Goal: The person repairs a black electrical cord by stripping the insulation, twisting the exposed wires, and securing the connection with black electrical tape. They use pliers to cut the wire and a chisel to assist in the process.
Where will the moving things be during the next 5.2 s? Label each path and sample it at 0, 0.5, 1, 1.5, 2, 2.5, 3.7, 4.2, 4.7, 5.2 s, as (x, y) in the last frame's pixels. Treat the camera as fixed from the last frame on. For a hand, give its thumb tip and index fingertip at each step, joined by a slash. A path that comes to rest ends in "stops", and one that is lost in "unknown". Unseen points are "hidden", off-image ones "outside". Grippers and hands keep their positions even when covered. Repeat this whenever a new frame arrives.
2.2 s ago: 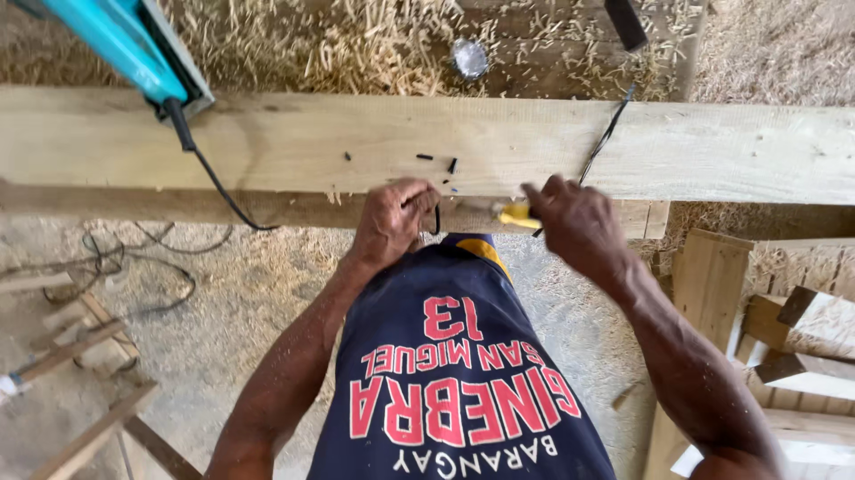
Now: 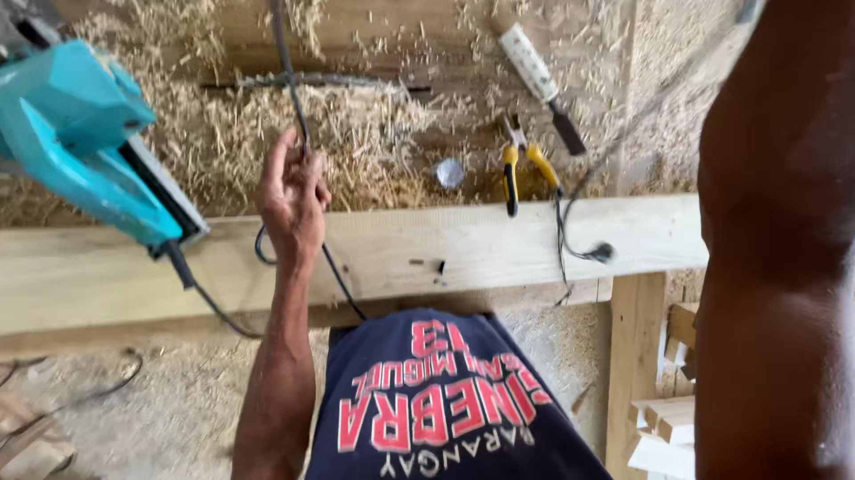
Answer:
roll of black electrical tape: (450, 173) (450, 173) (449, 170) (446, 195) (433, 211) (408, 209) (420, 203) (460, 197) (494, 201) (488, 231)
clear plastic wrapper: (450, 173) (450, 173) (461, 165) (460, 188) (461, 178) (443, 193) (421, 181) (405, 157) (483, 123) (483, 123)
black power cord with plug: (307, 153) (322, 209) (334, 233) stops
left hand: (315, 157)/(296, 128) (355, 228)/(314, 188) (440, 183)/(441, 173) (441, 207)/(447, 189) (423, 219)/(435, 194) (400, 200)/(402, 182) (410, 189)/(409, 177) (373, 159)/(376, 157) (470, 225)/(480, 206) (489, 269)/(496, 248)

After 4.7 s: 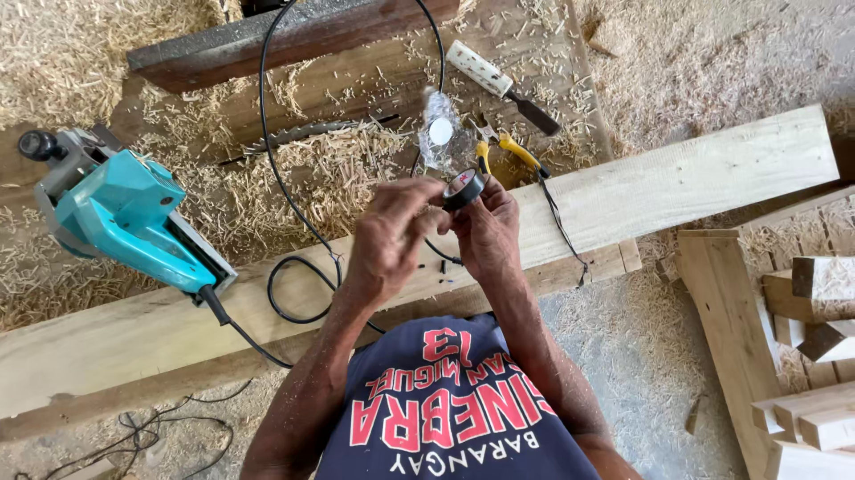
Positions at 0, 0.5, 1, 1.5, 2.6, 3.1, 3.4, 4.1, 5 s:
roll of black electrical tape: (462, 189) (462, 217) (477, 211) (460, 197) (458, 192) (447, 197) (444, 202) (441, 200) (435, 210)
left hand: (437, 212)/(440, 193) (461, 246)/(465, 227) (477, 221)/(477, 213) (469, 213)/(473, 197) (453, 222)/(458, 198) (435, 232)/(450, 203) (441, 222)/(445, 206) (431, 236)/(444, 205) (432, 240)/(440, 212)
right hand: (467, 187)/(462, 185) (462, 220)/(442, 227) (487, 209)/(474, 196) (464, 197)/(449, 185) (480, 194)/(483, 184) (472, 194)/(472, 192) (468, 198)/(462, 187) (467, 199)/(466, 192) (455, 210)/(456, 200)

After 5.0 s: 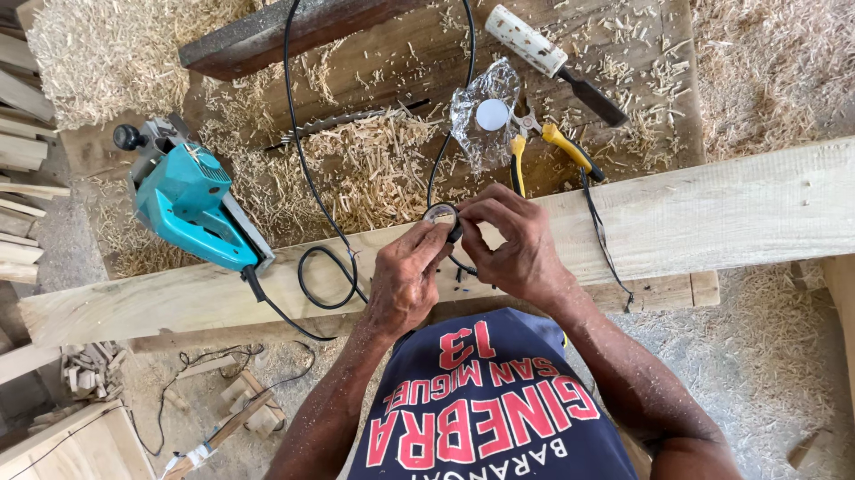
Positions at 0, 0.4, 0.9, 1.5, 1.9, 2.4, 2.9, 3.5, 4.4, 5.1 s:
roll of black electrical tape: (444, 223) (439, 220) (434, 220) (428, 221) (428, 226) (435, 238) (429, 251) (420, 252) (405, 262) (380, 224)
left hand: (443, 252)/(451, 224) (442, 242)/(441, 216) (434, 252)/(443, 222) (437, 246)/(436, 224) (433, 253)/(436, 225) (442, 264)/(444, 238) (433, 275)/(431, 253) (428, 278)/(428, 256) (415, 286)/(413, 268) (374, 266)/(367, 255)
right hand: (465, 225)/(464, 216) (465, 218)/(455, 208) (455, 222)/(461, 211) (451, 225)/(448, 213) (457, 221)/(450, 218) (454, 225)/(455, 229) (454, 230)/(452, 241) (442, 238)/(444, 245) (411, 261)/(414, 259) (375, 239)/(384, 233)

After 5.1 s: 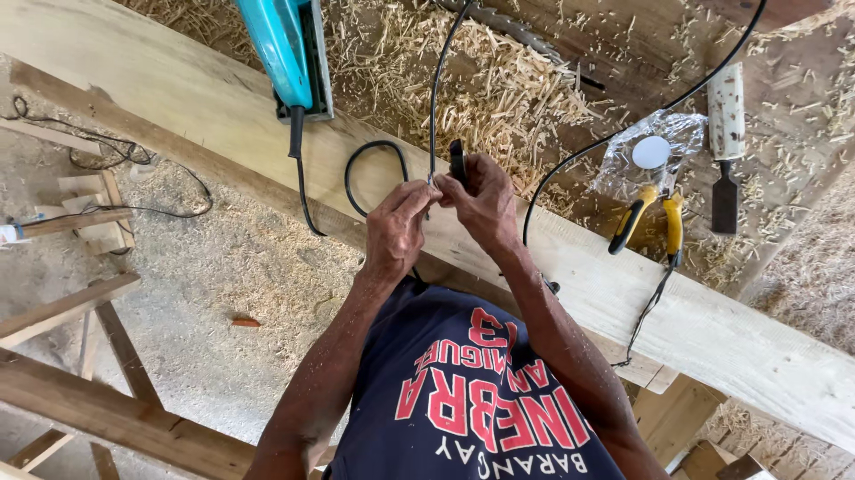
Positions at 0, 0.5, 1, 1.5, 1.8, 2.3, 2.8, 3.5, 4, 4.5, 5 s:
roll of black electrical tape: (458, 164) (454, 177) (464, 192) (455, 236) (519, 231) (535, 392) (640, 465) (511, 354) (508, 297) hidden hidden
black power cord with plug: (432, 181) (423, 197) (434, 221) (422, 220) (429, 219) (456, 217) (458, 227) (438, 263) (420, 264) (392, 277) (414, 266)
left hand: (429, 204)/(436, 190) (417, 209)/(420, 209) (425, 229)/(421, 218) (414, 217)/(413, 214) (424, 221)/(422, 219) (456, 221)/(450, 220) (467, 217)/(458, 219) (453, 247)/(449, 249) (434, 249)/(436, 248) (412, 253)/(412, 254) (435, 249)/(435, 248)
right hand: (444, 176)/(454, 175) (435, 195)/(445, 187) (455, 211)/(463, 199) (463, 237)/(454, 241) (502, 235)/(507, 238) (528, 383)/(526, 383) (639, 459)/(636, 464) (510, 372)/(508, 359) (497, 304)/(502, 295) (577, 432)/(576, 411) (513, 449)/(512, 432)

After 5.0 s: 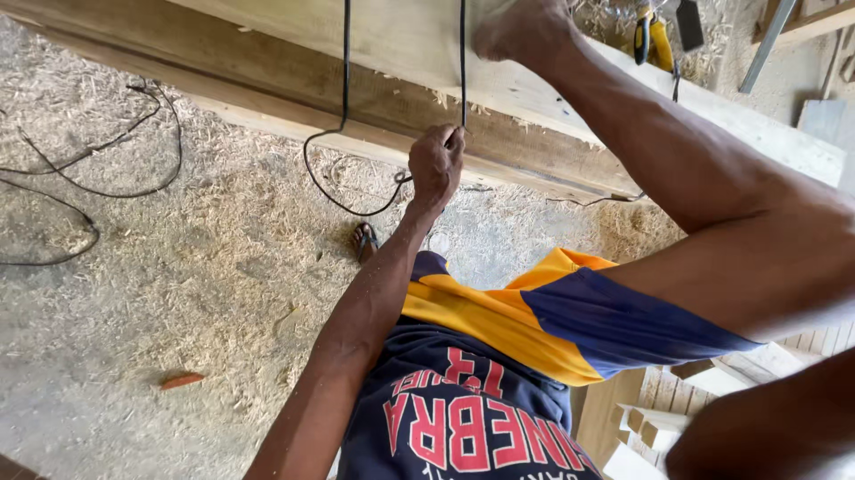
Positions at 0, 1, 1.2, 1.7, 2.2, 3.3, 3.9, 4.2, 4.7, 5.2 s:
roll of black electrical tape: hidden (504, 188) (480, 176) (480, 151) (481, 153) (458, 133) (461, 132) (467, 146) (476, 167) (483, 175)
black power cord with plug: (462, 127) (481, 138) (479, 137) (482, 136) (483, 137) (467, 144) (486, 132) (478, 137) (474, 148) (471, 155)
left hand: (466, 120)/(462, 124) (476, 145)/(478, 136) (470, 144)/(476, 135) (475, 145)/(463, 127) (478, 144)/(485, 145) (479, 141)/(473, 137) (491, 126)/(486, 139) (482, 130)/(479, 137) (476, 143)/(475, 155) (471, 154)/(474, 161)
right hand: (709, 135)/(692, 134) (504, 188)/(501, 193) (484, 179)/(477, 186) (486, 153)/(472, 156) (486, 156)/(474, 162) (457, 104)/(465, 107) (490, 120)/(486, 122) (482, 122)/(478, 123) (486, 137)/(480, 133) (478, 169)/(491, 155)

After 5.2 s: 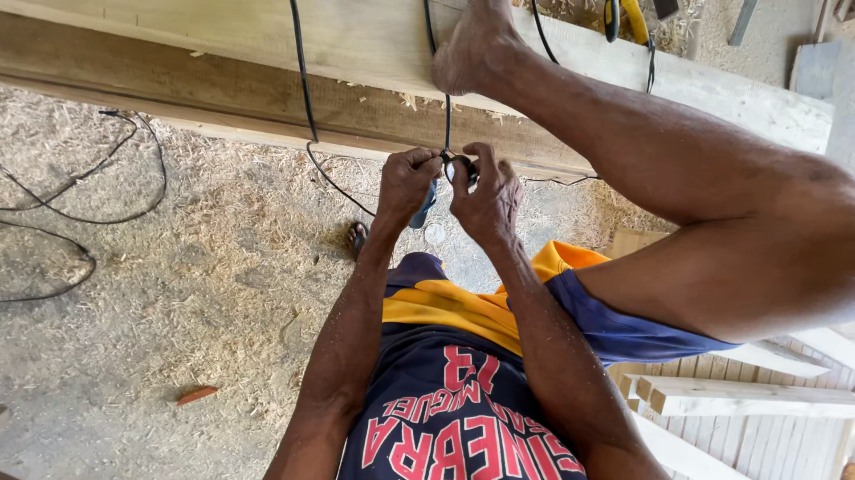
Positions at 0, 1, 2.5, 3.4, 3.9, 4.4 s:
roll of black electrical tape: (460, 171) (452, 156) hidden (449, 168) (435, 159) (421, 150)
black power cord with plug: (445, 152) (441, 151) (446, 105) (440, 154) (431, 158) (428, 155)
left hand: (445, 150)/(449, 157) (442, 155)/(445, 145) (448, 153)/(442, 137) (441, 145)/(442, 148) (436, 158)/(438, 152) (444, 163)/(438, 142)
right hand: (454, 165)/(466, 150) (447, 111)/(445, 119) (408, 151)/(401, 150) (439, 169)/(447, 158) (436, 156)/(445, 157) (404, 167)/(408, 158)

